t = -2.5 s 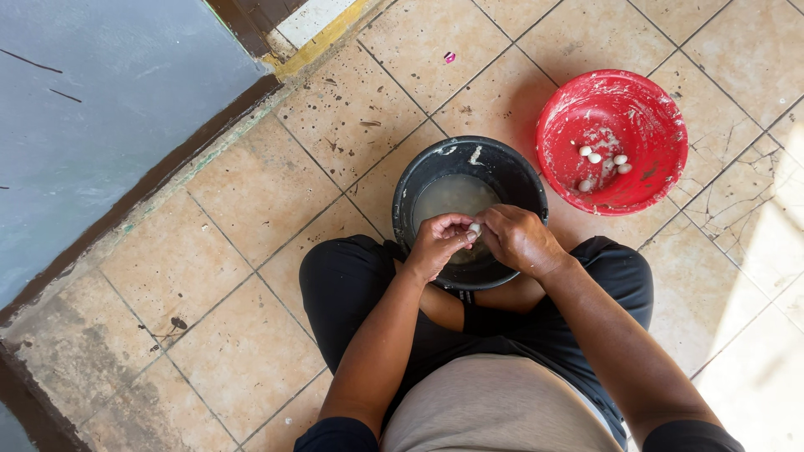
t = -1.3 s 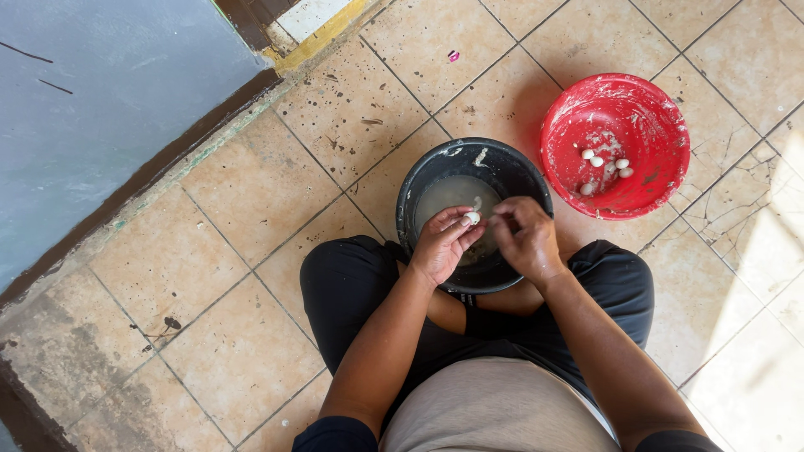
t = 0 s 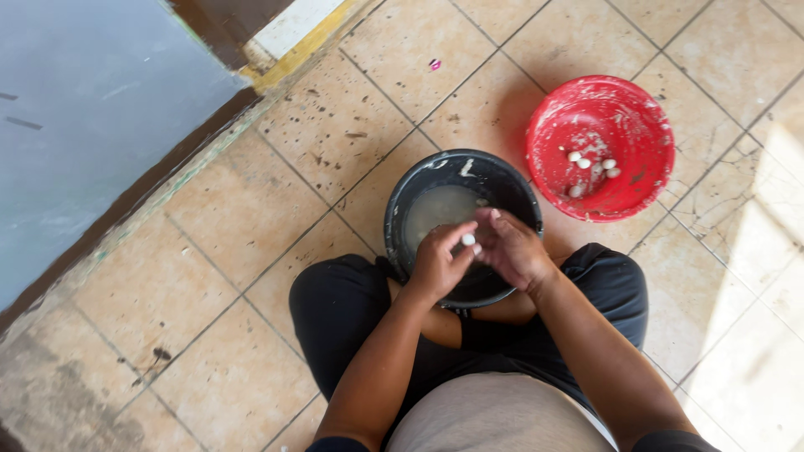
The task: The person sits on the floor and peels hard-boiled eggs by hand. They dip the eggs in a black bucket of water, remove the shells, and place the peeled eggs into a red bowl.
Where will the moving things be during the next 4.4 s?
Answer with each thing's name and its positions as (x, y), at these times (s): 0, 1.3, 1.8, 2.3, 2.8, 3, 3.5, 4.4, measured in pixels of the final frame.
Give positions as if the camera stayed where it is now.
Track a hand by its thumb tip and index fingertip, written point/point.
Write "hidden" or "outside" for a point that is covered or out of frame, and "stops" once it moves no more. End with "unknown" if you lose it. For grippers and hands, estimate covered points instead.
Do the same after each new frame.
small white boiled egg: (469, 240) (547, 144) stops
left hand: (478, 246)/(476, 222) (443, 217)/(444, 209) (465, 235)/(467, 219) (463, 232)/(469, 219) (463, 226)/(471, 217) (462, 227)/(467, 220) (461, 227)/(468, 219) (460, 231)/(454, 220)
right hand: (495, 214)/(479, 213) (478, 250)/(470, 244) (476, 230)/(471, 223) (479, 233)/(480, 229) (494, 220)/(490, 211) (477, 228)/(474, 218) (480, 221)/(481, 216) (470, 233)/(474, 218)

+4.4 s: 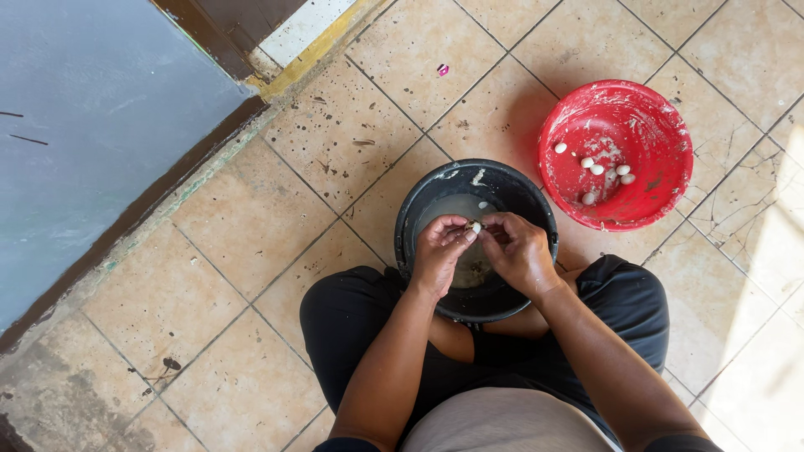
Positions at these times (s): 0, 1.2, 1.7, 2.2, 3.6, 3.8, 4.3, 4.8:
small white boiled egg: (475, 227) (466, 238) (476, 245) stops
left hand: (472, 233)/(466, 222) (461, 241)/(463, 230) (474, 248)/(471, 237) (466, 241)/(475, 237) (470, 241)/(469, 240) (471, 242)/(471, 241) (469, 238)/(471, 237) (471, 248)/(469, 233)
right hand: (483, 236)/(487, 220) (485, 251)/(486, 246) (485, 247)/(485, 241) (498, 235)/(495, 231) (484, 250)/(483, 243) (484, 250)/(484, 243) (483, 242)/(486, 240) (482, 249)/(477, 244)

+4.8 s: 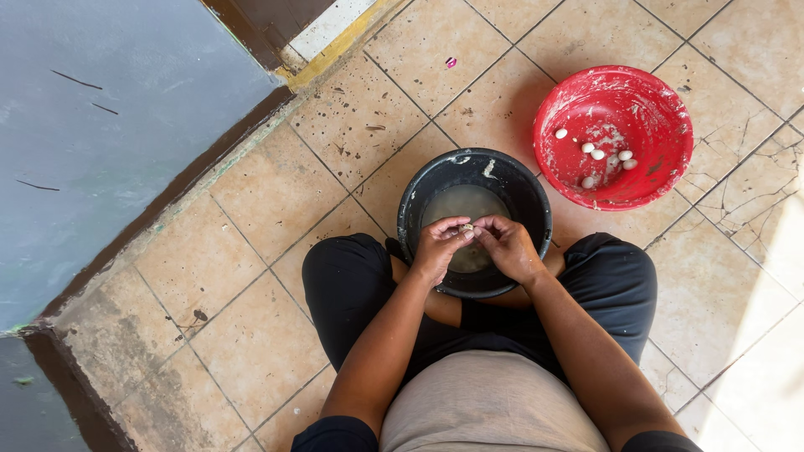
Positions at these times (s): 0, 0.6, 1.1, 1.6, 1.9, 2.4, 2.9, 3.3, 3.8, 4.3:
small white boiled egg: (467, 229) (474, 236) (465, 231) (473, 235) (480, 237) (484, 235) (489, 230) (488, 226) (497, 226) hidden
left hand: (470, 233)/(469, 220) (468, 235)/(473, 221) (462, 227)/(467, 214) (475, 240)/(474, 215) (478, 238)/(476, 223) (480, 238)/(481, 219) (474, 226)/(480, 210) (479, 227)/(480, 204) stops
right hand: (476, 232)/(473, 228) (480, 232)/(477, 237) (480, 227)/(476, 234) (479, 238)/(478, 229) (479, 233)/(477, 225) (488, 226)/(488, 223) (507, 209)/(500, 203) (475, 220)/(473, 211) (494, 211)/(495, 209) (500, 206)/(481, 207)

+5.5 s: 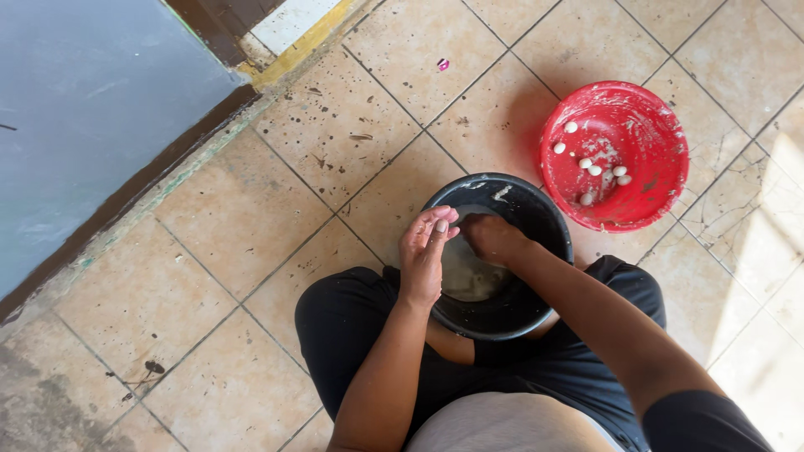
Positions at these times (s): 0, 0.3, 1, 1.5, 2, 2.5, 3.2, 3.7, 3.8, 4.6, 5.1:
left hand: (442, 220)/(448, 210) (439, 221)/(450, 211) (481, 254)/(481, 237) (485, 255)/(484, 234) (483, 250)/(482, 235) (473, 246)/(477, 234) (479, 249)/(477, 235) (482, 253)/(484, 241) (480, 255)/(483, 239) (480, 256)/(476, 237) (482, 256)/(478, 244)
right hand: (473, 241)/(465, 235) (440, 255)/(438, 254) (483, 251)/(486, 242) (493, 247)/(485, 239) (492, 248)/(495, 245) (491, 245)/(492, 241) (500, 251)/(500, 247) (498, 243)/(501, 239) (499, 245)/(501, 241) (493, 255)/(491, 248) (492, 250)/(495, 245)

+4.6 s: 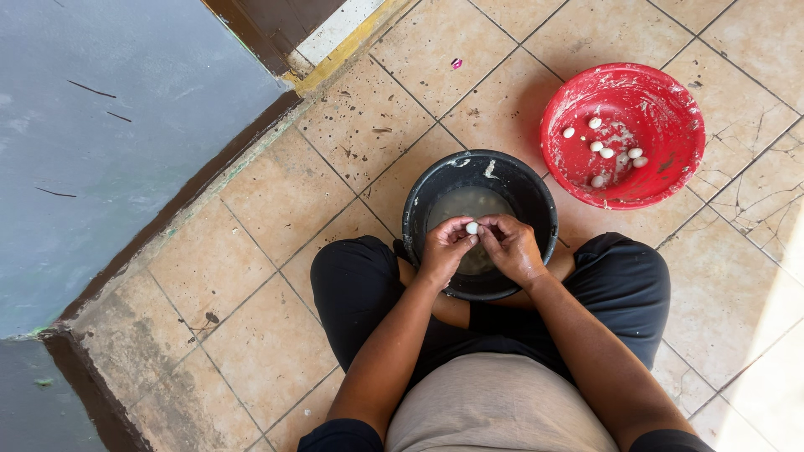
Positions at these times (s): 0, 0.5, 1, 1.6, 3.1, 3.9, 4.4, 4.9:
right hand: (479, 231)/(478, 225) (482, 228)/(485, 224) (479, 232)/(480, 227) (490, 227)/(486, 226) (502, 229)/(500, 223) (486, 233)/(485, 226) (487, 231)/(487, 224) (494, 230)/(496, 225)

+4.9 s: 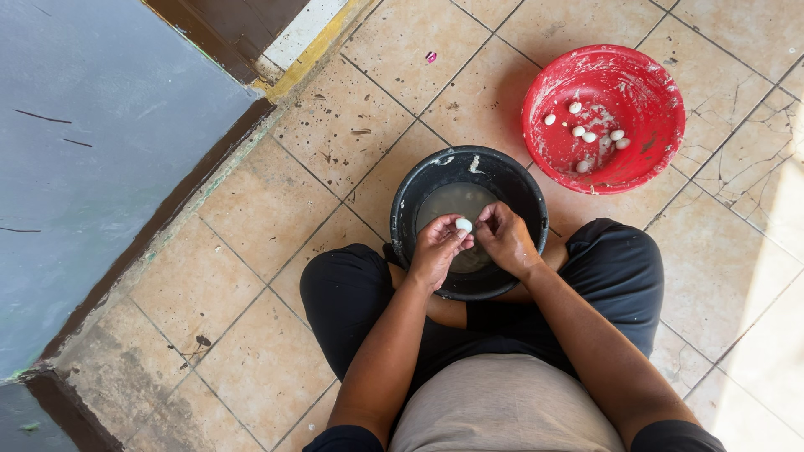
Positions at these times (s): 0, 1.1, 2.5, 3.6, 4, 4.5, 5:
left hand: (464, 231)/(465, 219) (458, 229)/(466, 221) (456, 229)/(462, 220) (454, 231)/(461, 217) (452, 227)/(460, 211) (449, 219)/(456, 208) (455, 237)/(452, 220)
right hand: (478, 225)/(480, 220) (480, 226)/(479, 220) (489, 215)/(489, 210) (474, 220)/(469, 226) (476, 222)/(473, 224) (480, 218)/(478, 218) (508, 205)/(501, 208)

